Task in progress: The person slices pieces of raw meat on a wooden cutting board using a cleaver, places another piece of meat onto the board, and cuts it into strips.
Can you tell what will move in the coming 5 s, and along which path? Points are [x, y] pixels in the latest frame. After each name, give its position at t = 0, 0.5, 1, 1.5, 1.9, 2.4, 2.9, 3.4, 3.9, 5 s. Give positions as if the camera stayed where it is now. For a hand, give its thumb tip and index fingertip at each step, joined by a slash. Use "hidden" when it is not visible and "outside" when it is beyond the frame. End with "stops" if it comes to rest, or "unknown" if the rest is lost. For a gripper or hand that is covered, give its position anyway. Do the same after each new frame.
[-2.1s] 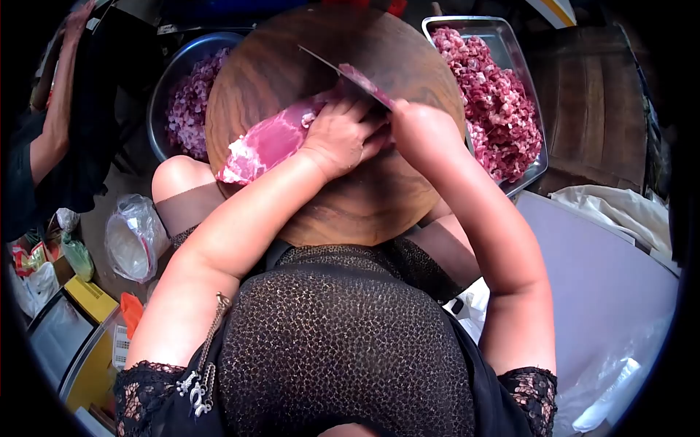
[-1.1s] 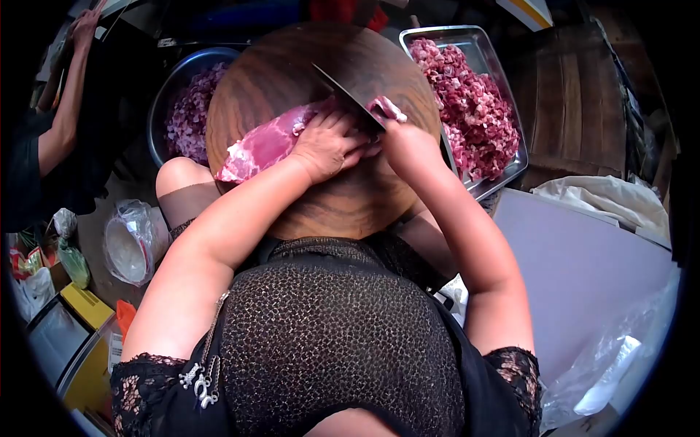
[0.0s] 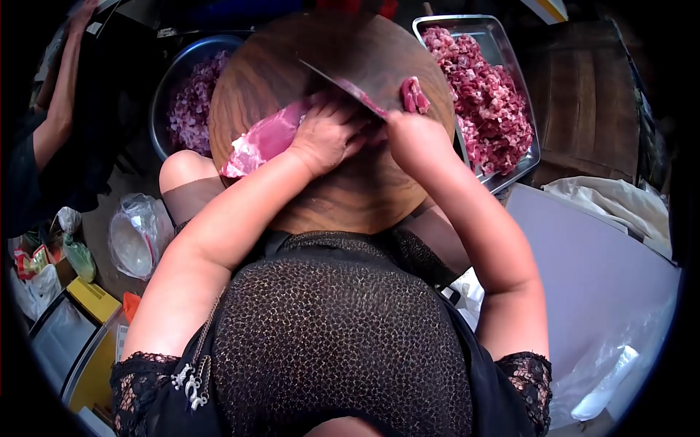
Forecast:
steel cleaver: [342, 90] [381, 87] [340, 77] [375, 132] [366, 117] [352, 33] [378, 116] [375, 94] [399, 141] [360, 138]
left hand: [360, 138]/[369, 117] [358, 146]/[365, 127] [360, 148]/[370, 130] [351, 148]/[356, 128] [350, 143]/[359, 121] [349, 145]/[354, 127] [351, 147]/[360, 129] [343, 146]/[354, 129] [379, 147]/[379, 137] [345, 145]/[344, 126]
right hand: [395, 131]/[398, 133] [412, 136]/[424, 135] [381, 122]/[386, 121] [417, 177]/[426, 181] [409, 155]/[418, 159] [373, 75]/[384, 73] [417, 155]/[424, 156] [411, 133]/[421, 131] [417, 187]/[420, 189] [407, 188]/[408, 188]

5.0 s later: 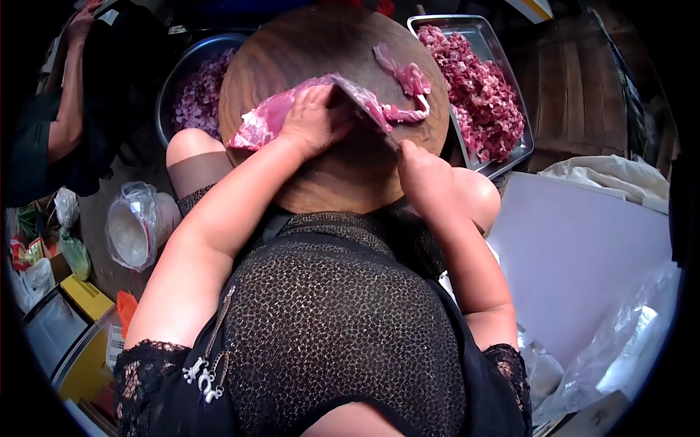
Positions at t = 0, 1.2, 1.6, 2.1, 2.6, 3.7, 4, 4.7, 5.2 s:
steel cleaver: [362, 110] [378, 114] [322, 52] [378, 116] [359, 80] [343, 89] [285, 51] [360, 104] [373, 90]
left hand: [348, 121]/[347, 104] [347, 126]/[351, 110] [347, 117]/[354, 105] [336, 132]/[350, 117] [333, 128]/[347, 117] [332, 125]/[341, 112] [337, 131]/[346, 115] [336, 128]/[344, 117] [330, 124]/[336, 103]
right hand: [408, 157]/[409, 157] [412, 152]/[424, 151] [367, 91]/[366, 89] [410, 160]/[410, 163] [393, 123]/[394, 120] [390, 129]/[392, 132] [331, 86]/[338, 85] [402, 144]/[406, 145] [403, 129]/[410, 132]

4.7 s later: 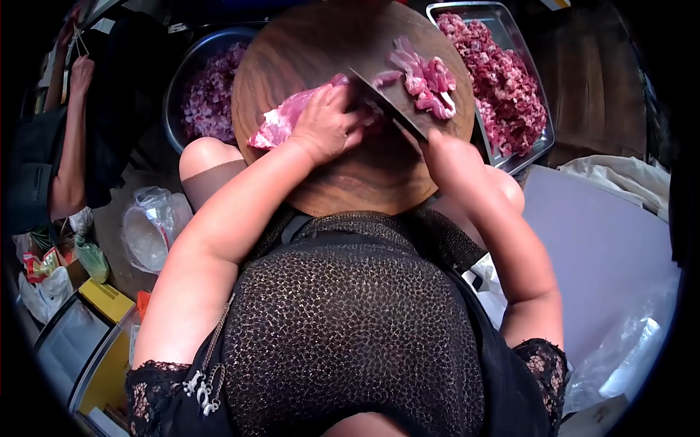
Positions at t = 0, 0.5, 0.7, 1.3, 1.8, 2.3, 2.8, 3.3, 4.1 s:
steel cleaver: [385, 105] [399, 91] [399, 115] [319, 67] [370, 65] [310, 59] [389, 94] [352, 99] [383, 114]
left hand: [360, 130]/[368, 118] [354, 128]/[360, 105] [355, 129]/[355, 109] [354, 122]/[355, 110] [354, 130]/[358, 117] [361, 133]/[369, 116] [343, 137]/[347, 110] [343, 132]/[348, 110] [342, 139]/[350, 118]
right hand: [430, 148]/[433, 148] [431, 132]/[438, 135] [430, 158]/[440, 160] [376, 106]/[379, 103] [410, 114]/[422, 114] [365, 100]/[366, 101] [427, 142]/[431, 144] [408, 141]/[409, 145] [428, 155]/[438, 156]

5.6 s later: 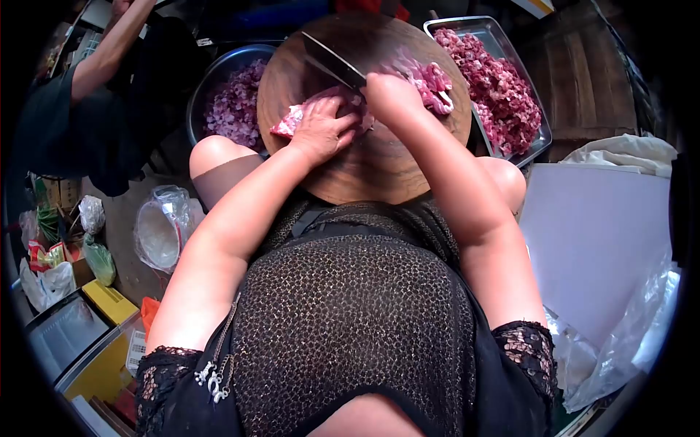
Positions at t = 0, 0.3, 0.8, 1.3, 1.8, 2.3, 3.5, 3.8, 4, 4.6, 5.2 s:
steel cleaver: [332, 61] [350, 46] [401, 97] [373, 99] [338, 54] [364, 111] [387, 105] [359, 101] [316, 72] [363, 111] [330, 84]
left hand: [352, 132]/[357, 116] [349, 138]/[355, 125] [347, 139]/[353, 123] [350, 134]/[358, 114] [352, 134]/[359, 118] [353, 124]/[354, 108] [353, 128]/[357, 116] [356, 130]/[362, 119] [356, 132]/[361, 120] [344, 134]/[343, 112] [345, 131]/[345, 109]
right hand: [369, 92]/[375, 92] [387, 81]/[392, 82] [428, 132]/[438, 134] [411, 140]/[422, 142] [366, 80]/[375, 79] [412, 150]/[414, 150] [419, 140]/[430, 141] [400, 131]/[404, 132] [359, 101]/[363, 101] [406, 150]/[411, 151] [370, 114]/[378, 112]

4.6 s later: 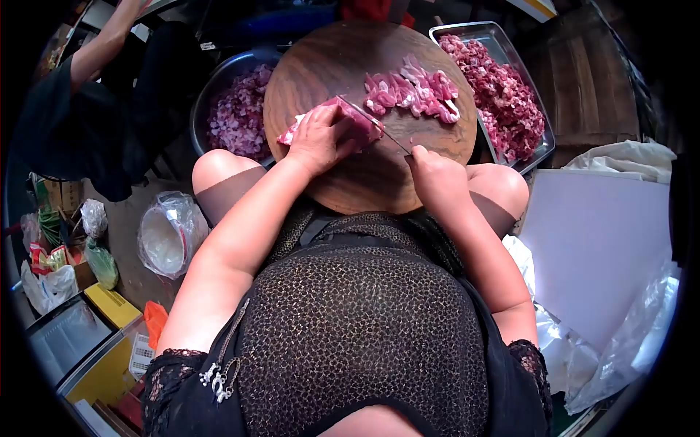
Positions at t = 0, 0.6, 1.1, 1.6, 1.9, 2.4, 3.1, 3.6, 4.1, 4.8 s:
steel cleaver: [371, 121] [337, 93] [368, 116] [334, 101] [410, 116] [370, 111] [363, 129] [350, 122] [345, 115] [387, 128]
slab of raw meat: [331, 126] [318, 124] [322, 127] [319, 130] [326, 129] [325, 131] [326, 131] [317, 128] [319, 129] [323, 129]
right hand: [414, 161]/[419, 162] [378, 124]/[386, 122] [407, 149]/[416, 147] [378, 126]/[377, 121] [434, 153]/[444, 156] [403, 145]/[411, 146] [401, 165]/[411, 164] [400, 151]/[400, 152] [394, 146]/[395, 146] [429, 159]/[434, 160]

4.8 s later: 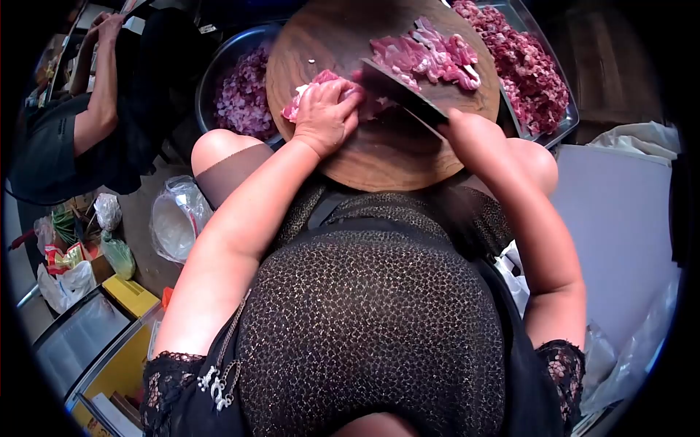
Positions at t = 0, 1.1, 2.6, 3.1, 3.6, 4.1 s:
steel cleaver: [401, 94] [290, 64] [329, 75] [409, 97] [349, 102] [307, 76]
left hand: [355, 113]/[361, 99] [347, 112]/[347, 94] [339, 118]/[337, 101] [333, 121]/[332, 101] [338, 120]/[338, 101] [343, 116]/[342, 99]
right hand: [450, 128]/[454, 129] [348, 88]/[352, 86] [382, 102]/[384, 104] [446, 132]/[457, 134] [411, 129]/[413, 130] [362, 98]/[363, 99]

